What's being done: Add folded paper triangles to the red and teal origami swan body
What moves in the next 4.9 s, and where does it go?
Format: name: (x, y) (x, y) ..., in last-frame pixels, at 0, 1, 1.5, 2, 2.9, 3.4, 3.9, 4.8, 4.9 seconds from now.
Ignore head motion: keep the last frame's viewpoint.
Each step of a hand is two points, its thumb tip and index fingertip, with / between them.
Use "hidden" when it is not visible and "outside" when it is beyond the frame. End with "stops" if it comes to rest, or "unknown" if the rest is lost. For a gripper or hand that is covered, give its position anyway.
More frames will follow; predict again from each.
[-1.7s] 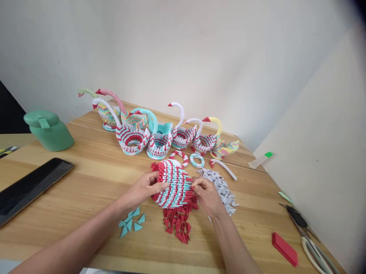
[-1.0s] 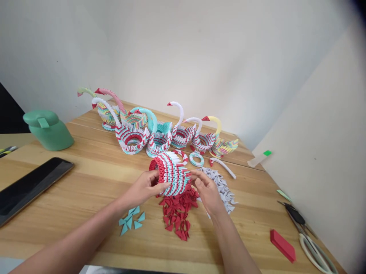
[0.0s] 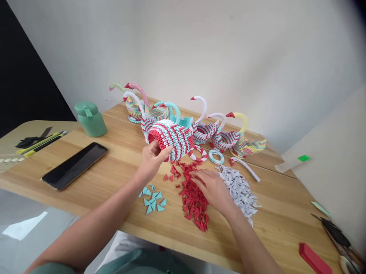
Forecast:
red, teal and white origami swan body: (171, 140) (173, 145) (183, 156) (192, 168) (194, 169) (193, 171) (190, 173) (191, 160) (192, 161)
red folded paper triangle: hidden hidden (216, 160) (214, 171) (212, 171) (212, 173) (209, 178) (211, 166) hidden
left hand: (172, 147)/(167, 150) (175, 149)/(172, 152) (181, 154)/(180, 155) (192, 170)/(188, 170) (192, 173)/(190, 172) (192, 172)/(189, 174) (189, 169)/(188, 170) (193, 172)/(186, 172) (194, 174)/(186, 173)
right hand: (194, 179)/(189, 177) (178, 186)/(175, 187) (216, 160)/(215, 161) (219, 170)/(216, 169) (217, 175)/(216, 175) (215, 177)/(215, 178) (211, 179)/(211, 180) (217, 166)/(209, 164) (213, 168)/(208, 166)

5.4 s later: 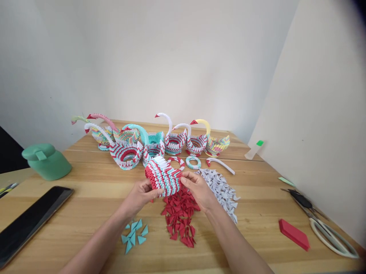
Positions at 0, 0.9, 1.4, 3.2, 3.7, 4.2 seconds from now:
red, teal and white origami swan body: (164, 177) (160, 172) (159, 172) (159, 176) (158, 176) (156, 174)
left hand: (167, 189)/(161, 191) (152, 176)/(155, 171) (151, 174)/(154, 171) (147, 171)/(152, 170) (146, 170)/(150, 168) (144, 169)/(149, 163)
right hand: (181, 178)/(179, 178) (192, 169)/(180, 168) (180, 179)/(174, 174) unknown

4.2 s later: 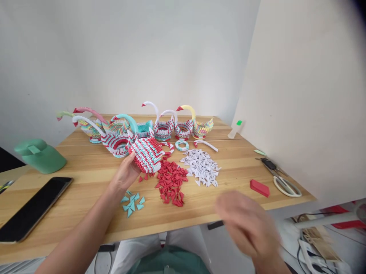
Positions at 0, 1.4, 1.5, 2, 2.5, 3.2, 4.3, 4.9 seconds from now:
red, teal and white origami swan body: (147, 155) (144, 154) (145, 154) (147, 156) (147, 152) (150, 153) (153, 158) (160, 162)
white folded paper triangle: hidden hidden hidden (183, 159) (186, 151) (187, 150) (185, 155) (181, 155)
left hand: (136, 151)/(140, 146) (133, 152)/(137, 149) (134, 153)/(139, 150) (136, 153)/(141, 150) (139, 153)/(142, 152) (142, 155)/(146, 153) (144, 158)/(149, 157) (151, 165)/(158, 164)

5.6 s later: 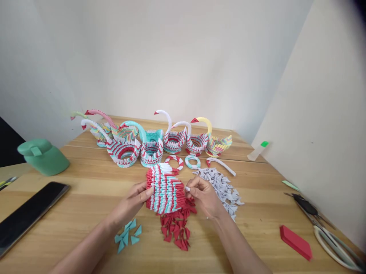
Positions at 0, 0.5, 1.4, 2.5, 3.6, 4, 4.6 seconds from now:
red, teal and white origami swan body: (165, 190) (165, 190) (167, 186) (165, 185) (160, 182) (160, 184) (154, 179)
white folded paper triangle: (188, 189) (186, 191) (188, 186) (186, 184) (178, 190) (176, 191) (174, 181)
left hand: (154, 189)/(164, 185) (154, 191)/(163, 189) (157, 194)/(165, 193) (159, 199)/(156, 205) (161, 197)/(157, 194) (161, 196)/(156, 195) (160, 193)/(152, 188)
right hand: (189, 189)/(191, 190) (187, 191)/(188, 192) (189, 187)/(191, 189) (188, 186)/(189, 187) (179, 188)/(178, 191) (178, 191)/(177, 193) (217, 182)/(211, 178)

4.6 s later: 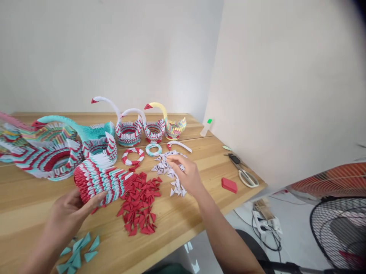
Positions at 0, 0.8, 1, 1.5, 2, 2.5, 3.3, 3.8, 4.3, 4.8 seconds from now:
red, teal and white origami swan body: (102, 181) (103, 183) (107, 182) (112, 184) (112, 183) (114, 185) (112, 185) (112, 185) (110, 185) (108, 185)
white folded paper triangle: (129, 175) (128, 175) (131, 177) (134, 181) (134, 180) (132, 178) (133, 181) stops
white folded paper triangle: hidden (191, 170) (178, 171) (150, 168) (147, 170) (142, 178) (140, 183) stops
left hand: (110, 193)/(102, 191) (109, 189)/(104, 188) (111, 195)/(105, 192) (111, 195)/(109, 196) (109, 194)/(111, 191) (105, 191)/(113, 185) (109, 193)/(110, 194) stops
right hand: (170, 163)/(166, 160) (190, 171)/(193, 172) (176, 174)/(178, 168) (151, 165)/(153, 168) (148, 172)/(151, 172) (144, 178)/(144, 177) (139, 184)/(143, 182) (139, 184)/(142, 182) (138, 184)/(142, 183) (138, 183)/(136, 182)

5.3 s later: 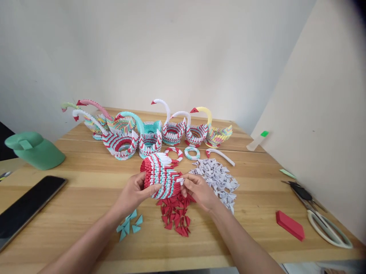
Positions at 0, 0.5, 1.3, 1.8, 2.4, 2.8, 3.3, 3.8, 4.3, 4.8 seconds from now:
right hand: (185, 180)/(180, 184) (184, 180)/(181, 183) (183, 180)/(181, 184) (181, 179)/(180, 184) (182, 178)/(184, 185) (182, 178)/(183, 185) (182, 178)/(183, 186) (181, 179)/(183, 186) (179, 180)/(182, 187) (187, 172)/(181, 177)

